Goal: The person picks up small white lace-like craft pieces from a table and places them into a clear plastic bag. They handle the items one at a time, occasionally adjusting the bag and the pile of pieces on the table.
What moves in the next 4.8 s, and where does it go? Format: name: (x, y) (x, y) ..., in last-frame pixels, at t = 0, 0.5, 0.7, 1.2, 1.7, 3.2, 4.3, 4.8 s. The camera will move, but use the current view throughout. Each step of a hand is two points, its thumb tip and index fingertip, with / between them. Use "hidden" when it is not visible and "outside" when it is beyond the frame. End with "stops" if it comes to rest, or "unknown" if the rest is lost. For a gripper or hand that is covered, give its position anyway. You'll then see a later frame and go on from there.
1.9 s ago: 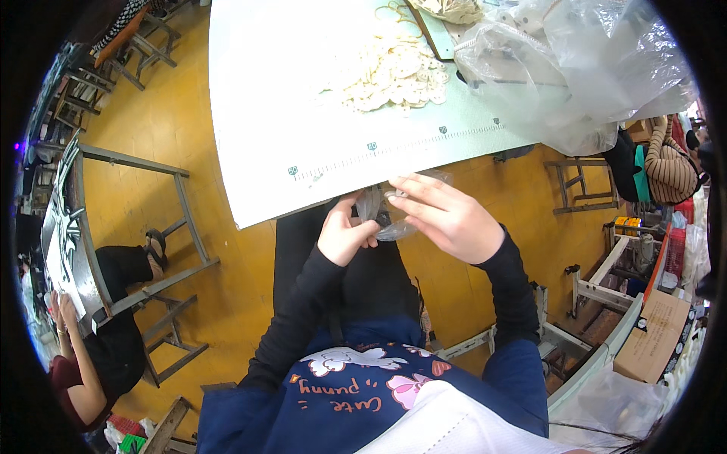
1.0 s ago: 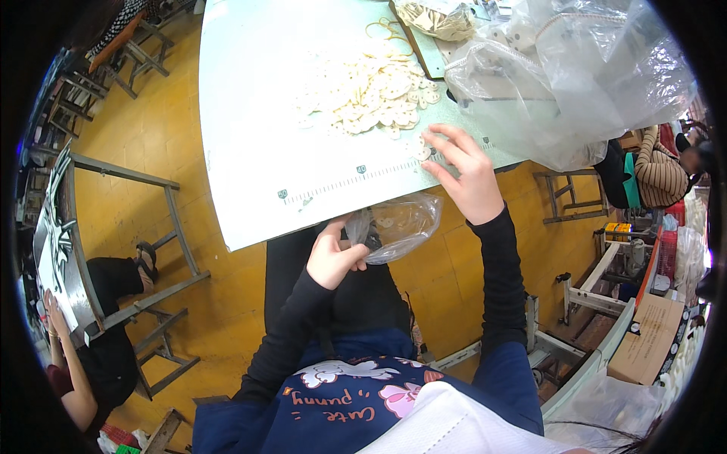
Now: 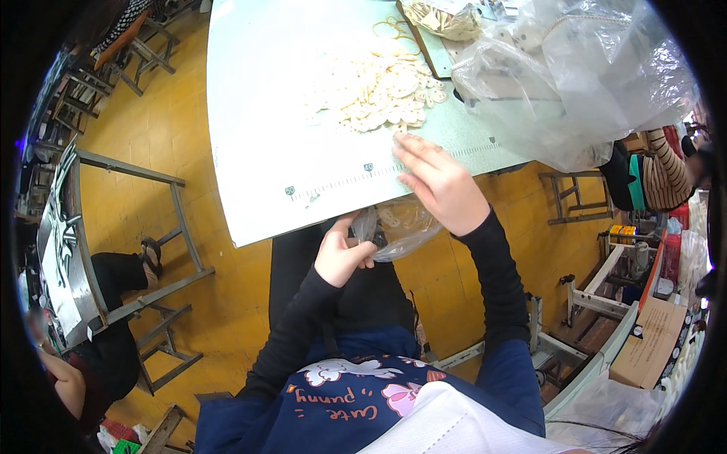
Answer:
right hand: (407, 176)/(397, 149) (404, 186)/(395, 160) (413, 172)/(408, 142) (410, 186)/(403, 164) (404, 196)/(393, 170) (397, 214)/(390, 184) (393, 208)/(377, 177) (405, 224)/(395, 199)

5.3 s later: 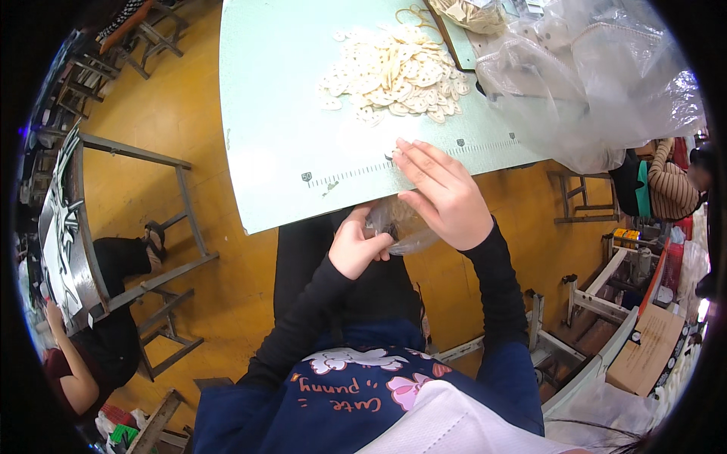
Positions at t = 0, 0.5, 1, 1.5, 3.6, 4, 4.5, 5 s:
small white lace-like piece: (396, 152) (405, 202) hidden hidden hidden hidden hidden hidden
right hand: (409, 190)/(402, 153) (416, 214)/(407, 193) (379, 155)/(373, 128) (406, 194)/(396, 164) (403, 217)/(396, 188) (429, 185)/(428, 150) (400, 187)/(398, 148) (422, 182)/(422, 148)

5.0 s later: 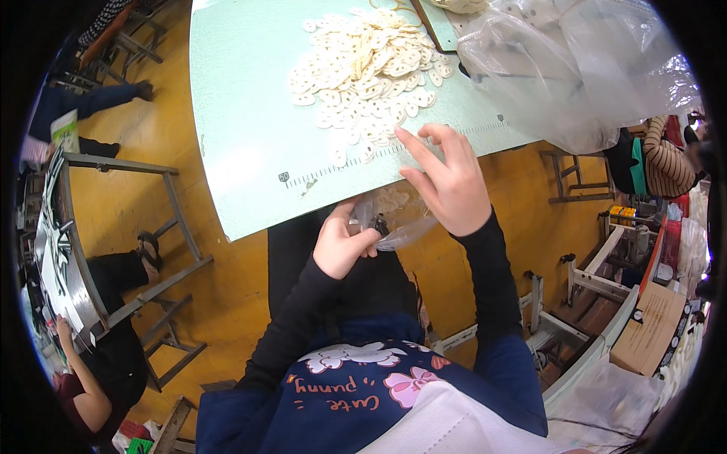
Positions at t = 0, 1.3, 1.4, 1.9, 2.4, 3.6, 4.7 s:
right hand: (408, 173)/(404, 136) (388, 199)/(381, 166) (398, 214)/(390, 181) (378, 170)/(371, 136) (400, 220)/(394, 188) (403, 189)/(404, 153) (406, 219)/(407, 184)

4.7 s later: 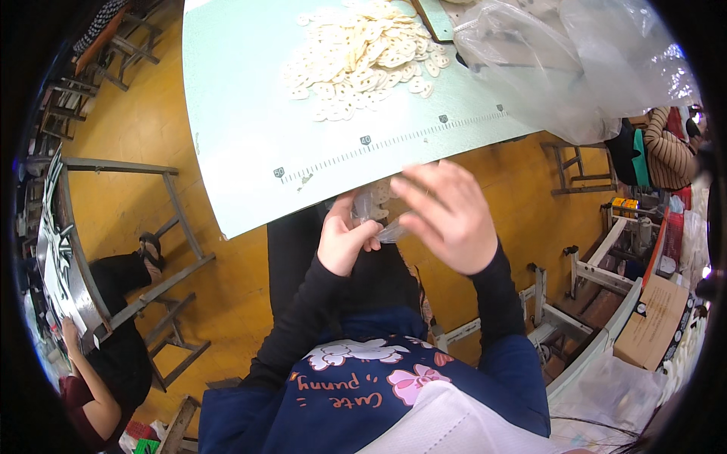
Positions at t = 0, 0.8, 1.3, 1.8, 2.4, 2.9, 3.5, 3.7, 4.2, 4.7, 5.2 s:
small white lace-like piece: hidden hidden hidden hidden hidden hidden (398, 146) (394, 196) hidden hidden hidden
right hand: (405, 212)/(404, 177) (403, 215)/(401, 179) (391, 166)/(382, 125) (390, 181)/(378, 142) (404, 177)/(387, 152) (428, 161)/(416, 137) (411, 167)/(402, 143) (409, 207)/(401, 185) (418, 148)/(414, 118) (406, 169)/(396, 140) (397, 193)/(390, 167)

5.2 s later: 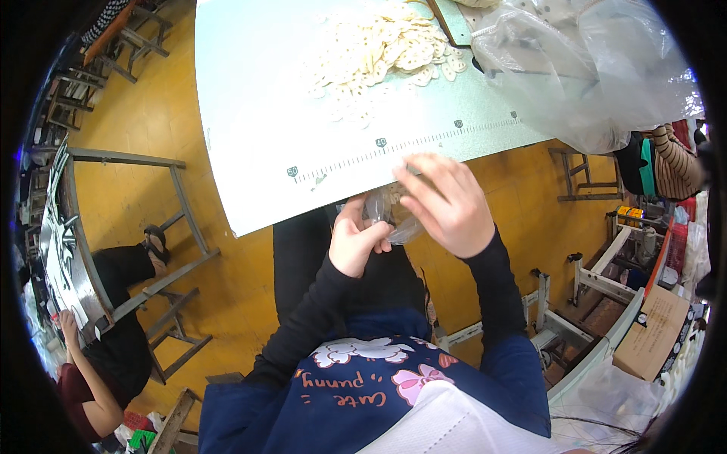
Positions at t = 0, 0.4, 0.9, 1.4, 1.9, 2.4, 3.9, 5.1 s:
small white lace-like piece: (365, 120) (367, 120) (403, 198) hidden hidden hidden hidden hidden
right hand: (409, 197)/(404, 170) (388, 151)/(383, 130) (419, 213)/(412, 194) (397, 144)/(391, 115) (419, 192)/(417, 163) (386, 166)/(373, 139) (420, 150)/(412, 124) (390, 180)/(379, 149)

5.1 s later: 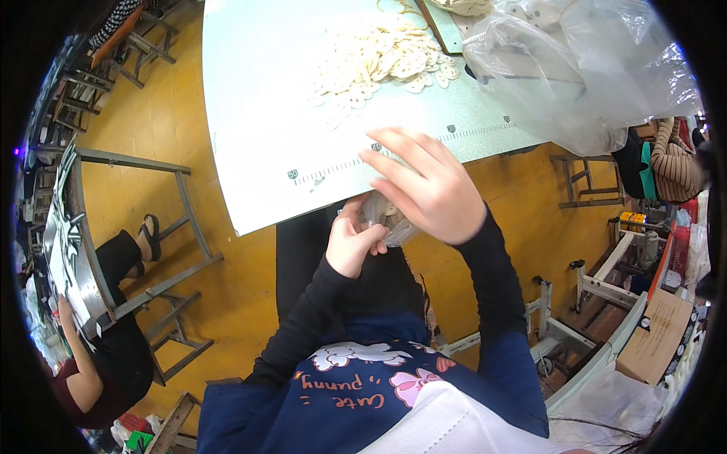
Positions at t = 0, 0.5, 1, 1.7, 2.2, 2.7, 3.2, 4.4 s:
small clear plastic bag: (390, 220) (391, 216) (404, 207) (397, 216) (393, 217) (392, 216) (396, 212) (392, 217)
right hand: (385, 183)/(374, 153) (405, 194)/(396, 165) (411, 126)/(409, 90) (393, 170)/(377, 133) (398, 190)/(382, 165) (404, 186)/(392, 163) (410, 174)/(403, 147) (399, 178)/(394, 149)

